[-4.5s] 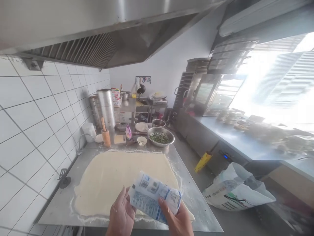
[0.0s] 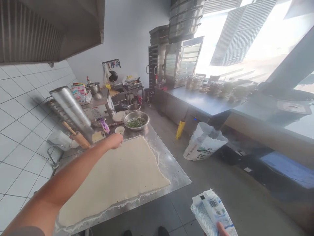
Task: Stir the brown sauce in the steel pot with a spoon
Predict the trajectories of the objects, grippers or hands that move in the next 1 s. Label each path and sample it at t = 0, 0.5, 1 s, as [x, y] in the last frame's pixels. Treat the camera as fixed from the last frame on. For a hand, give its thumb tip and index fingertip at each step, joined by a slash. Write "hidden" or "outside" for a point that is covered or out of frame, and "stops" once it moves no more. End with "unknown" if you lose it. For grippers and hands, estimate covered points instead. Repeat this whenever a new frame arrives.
left hand: [120, 144]/[120, 145] [124, 168]/[128, 169] [108, 189]/[117, 185]

